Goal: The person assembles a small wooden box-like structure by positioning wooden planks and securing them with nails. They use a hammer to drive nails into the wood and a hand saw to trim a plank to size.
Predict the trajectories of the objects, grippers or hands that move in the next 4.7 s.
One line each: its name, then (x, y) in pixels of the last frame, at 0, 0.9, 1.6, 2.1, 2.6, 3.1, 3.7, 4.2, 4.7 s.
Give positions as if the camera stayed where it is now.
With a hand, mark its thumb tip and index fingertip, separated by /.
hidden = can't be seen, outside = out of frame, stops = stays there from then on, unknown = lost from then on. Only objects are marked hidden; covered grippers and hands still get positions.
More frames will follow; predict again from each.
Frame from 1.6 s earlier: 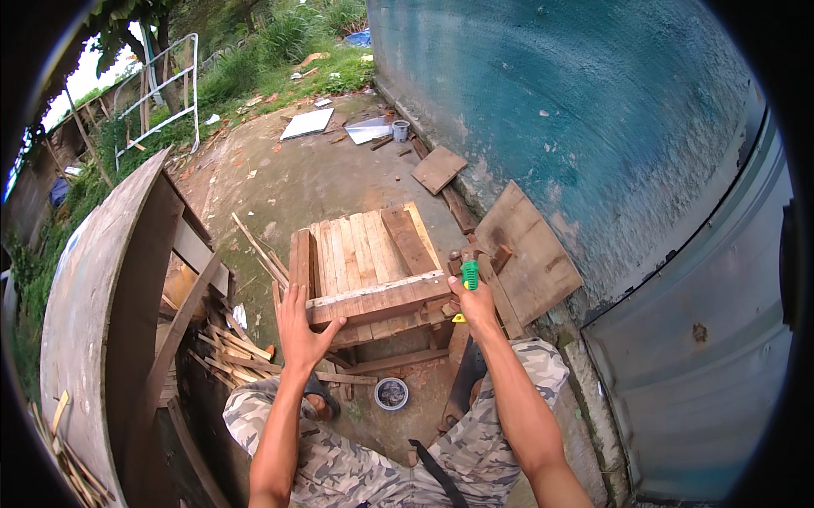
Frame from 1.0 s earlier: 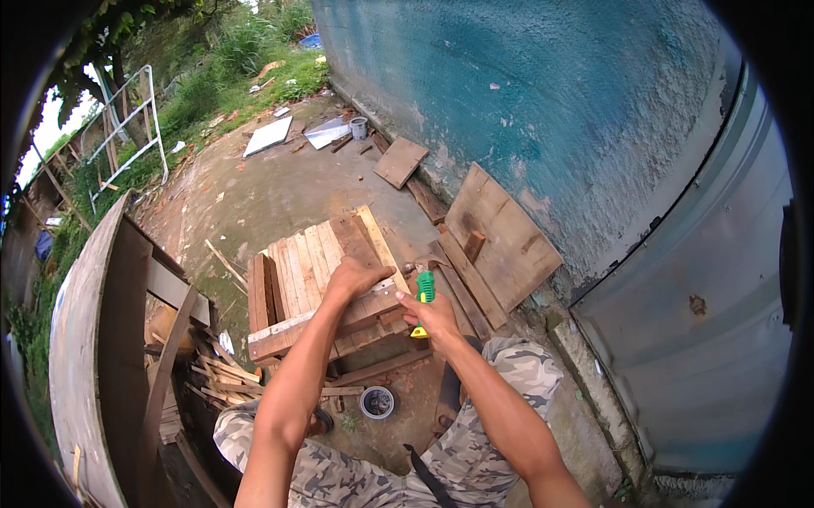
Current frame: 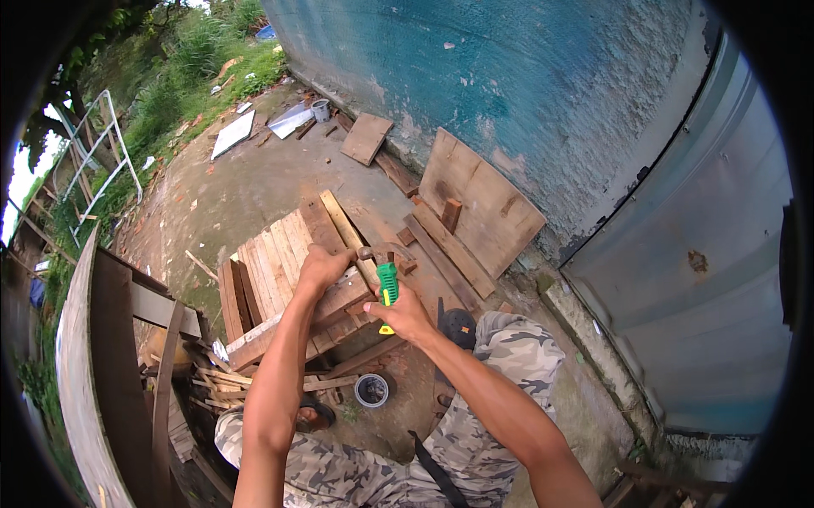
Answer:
left hand: (354, 254)/(327, 262) (352, 251)/(329, 256) (357, 312)/(333, 263) (351, 308)/(332, 258) (348, 311)/(331, 260) (329, 242)/(308, 234) (335, 237)/(306, 226) (336, 234)/(311, 225) (241, 292)/(220, 294)
right hand: (360, 305)/(373, 287) (367, 308)/(372, 292) (373, 297)/(377, 278) (374, 291)/(378, 279) (379, 297)/(377, 286) (370, 293)/(377, 282) (368, 294)/(377, 282) (372, 294)/(380, 280) (373, 282)/(386, 289)

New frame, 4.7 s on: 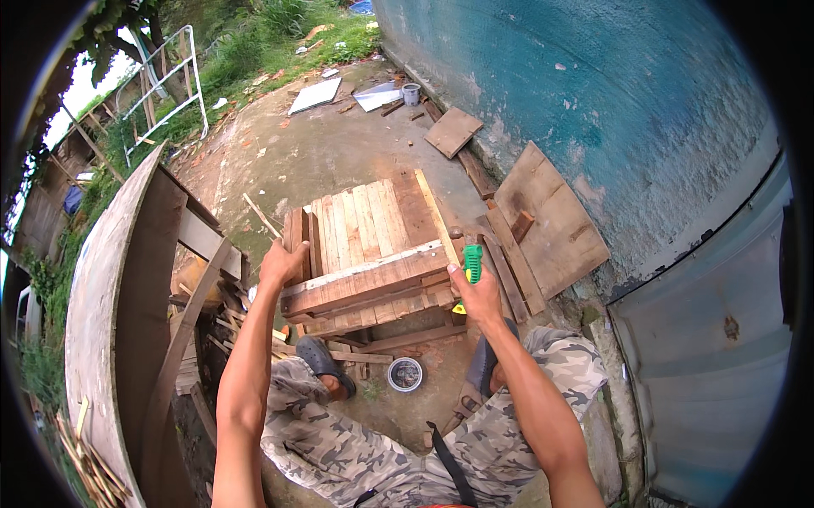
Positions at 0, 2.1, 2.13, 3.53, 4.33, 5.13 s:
claw hammer with green and yellow handle: (472, 264) (477, 258) (477, 257) (486, 278) (479, 272) (480, 264)
left hand: (308, 244)/(283, 240) (350, 271)/(333, 259) (361, 284)/(347, 274) (419, 407)/(418, 409) (412, 375)/(412, 378) (400, 340)/(405, 337)
right hand: (450, 268)/(458, 279) (455, 255)/(461, 266) (455, 255)/(461, 265) (460, 293)/(473, 292) (453, 282)/(464, 281) (454, 268)/(460, 281)

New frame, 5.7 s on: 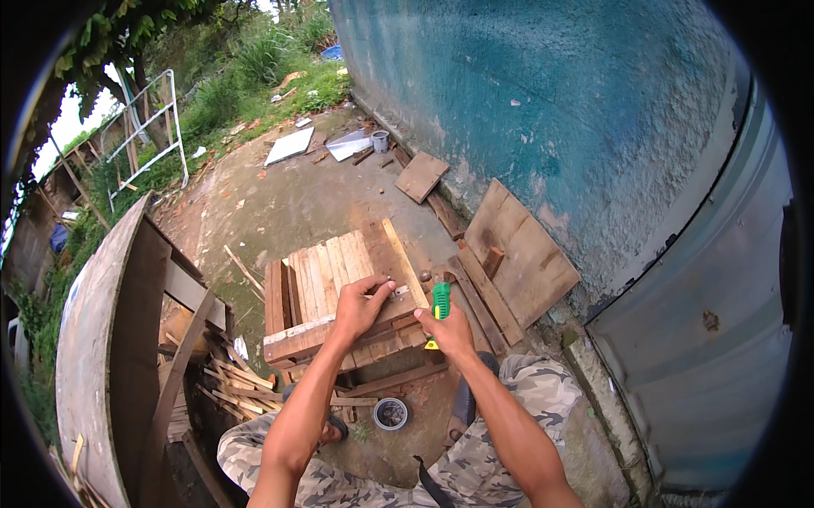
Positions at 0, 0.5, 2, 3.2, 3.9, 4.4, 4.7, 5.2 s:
claw hammer with green and yellow handle: (440, 302) (442, 303) (436, 277) (433, 273) (459, 250) (436, 279) (485, 198) (471, 247)
left hand: (391, 285)/(388, 283) (397, 285)/(393, 282) (409, 288)/(407, 284) (364, 291)/(357, 307) stops
right hand: (415, 313)/(422, 314) (419, 315)/(426, 316) (422, 300)/(435, 288) (424, 295)/(440, 287) (422, 269)/(432, 260) (424, 281)/(434, 266) (451, 243)/(458, 230) (430, 263)/(442, 250)

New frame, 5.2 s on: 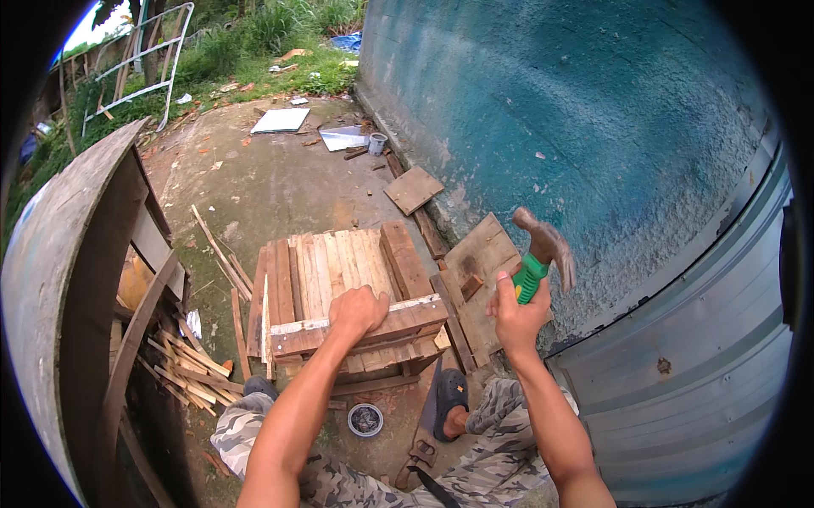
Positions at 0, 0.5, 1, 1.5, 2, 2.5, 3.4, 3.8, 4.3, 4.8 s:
claw hammer with green and yellow handle: (528, 277) (463, 309) (479, 282) (510, 280) (473, 286) (449, 300) (412, 251) (411, 252) (417, 251) (451, 280)
U-shaped wooden frame with white-edged crossbar: (360, 326) (357, 324) (357, 325) (357, 326) (357, 324) (355, 324) (346, 320) (349, 325) (352, 323) (371, 372)
left hand: (383, 295)/(365, 304) (381, 294)/(363, 302) (380, 291)/(361, 299) (378, 293)/(360, 300) (379, 292)/(360, 299) (384, 290)/(359, 300) (294, 297)/(244, 287) (286, 307)/(257, 295) (285, 300)/(257, 287) (281, 324)/(240, 302)
right hand: (490, 283)/(497, 273) (471, 299)/(478, 294) (477, 307)/(478, 297) (479, 290)/(482, 279) (468, 310)/(468, 297) (461, 321)/(459, 312) (396, 279)/(418, 269) (393, 279)/(416, 273) (398, 274)/(424, 262) (416, 296)/(449, 277)

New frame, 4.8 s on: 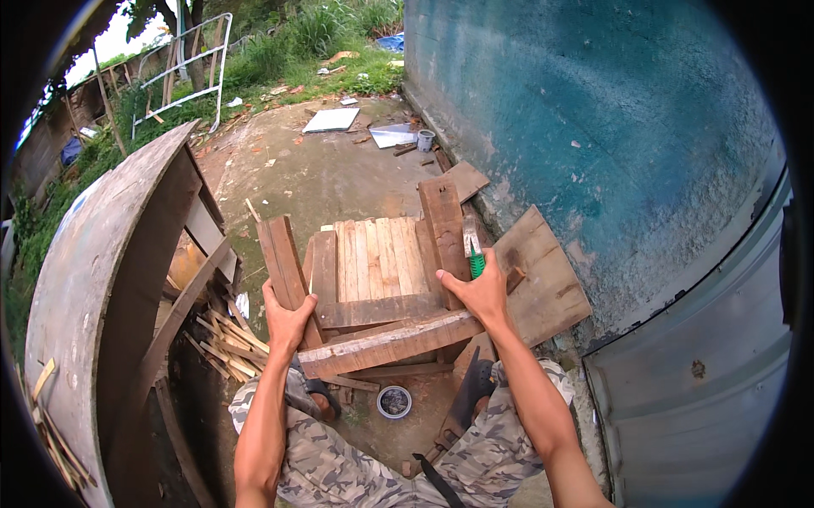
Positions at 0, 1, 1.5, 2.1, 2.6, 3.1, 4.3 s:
claw hammer with green and yellow handle: (476, 262) (507, 280) (492, 280) (492, 279) (494, 269) (513, 273) (494, 264)
U-shaped wooden frame with white-edged crossbar: (392, 344) (399, 347) (404, 359) (395, 375) (400, 376) (398, 369) (406, 349)
left hand: (314, 296)/(280, 276) (330, 297)/(294, 255) (292, 277)/(321, 281) (293, 307)/(320, 290) (291, 319)/(311, 292) (290, 338)/(310, 298) (330, 299)/(324, 296)
right hand: (440, 275)/(475, 259) (471, 280)/(500, 268) (462, 293)/(488, 284) (464, 286)/(468, 278) (469, 273)/(473, 268) (489, 276)/(493, 261) (472, 266)/(476, 272)

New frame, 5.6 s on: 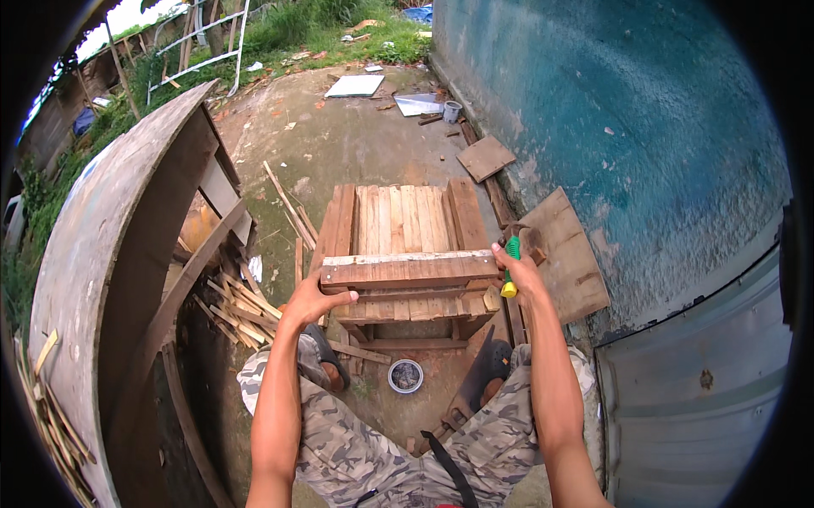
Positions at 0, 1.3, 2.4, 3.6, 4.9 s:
claw hammer with green and yellow handle: (511, 251) (505, 273) (473, 384) (423, 401) (423, 401)
left hand: (353, 292)/(332, 272) (332, 298)/(325, 281) (364, 292)/(373, 313) (396, 308)/(381, 309) (359, 248)/(335, 252)
right hand: (492, 247)/(494, 255) (488, 266)/(486, 278) (466, 383)/(467, 388) (411, 297)/(411, 251) (462, 296)/(492, 239)

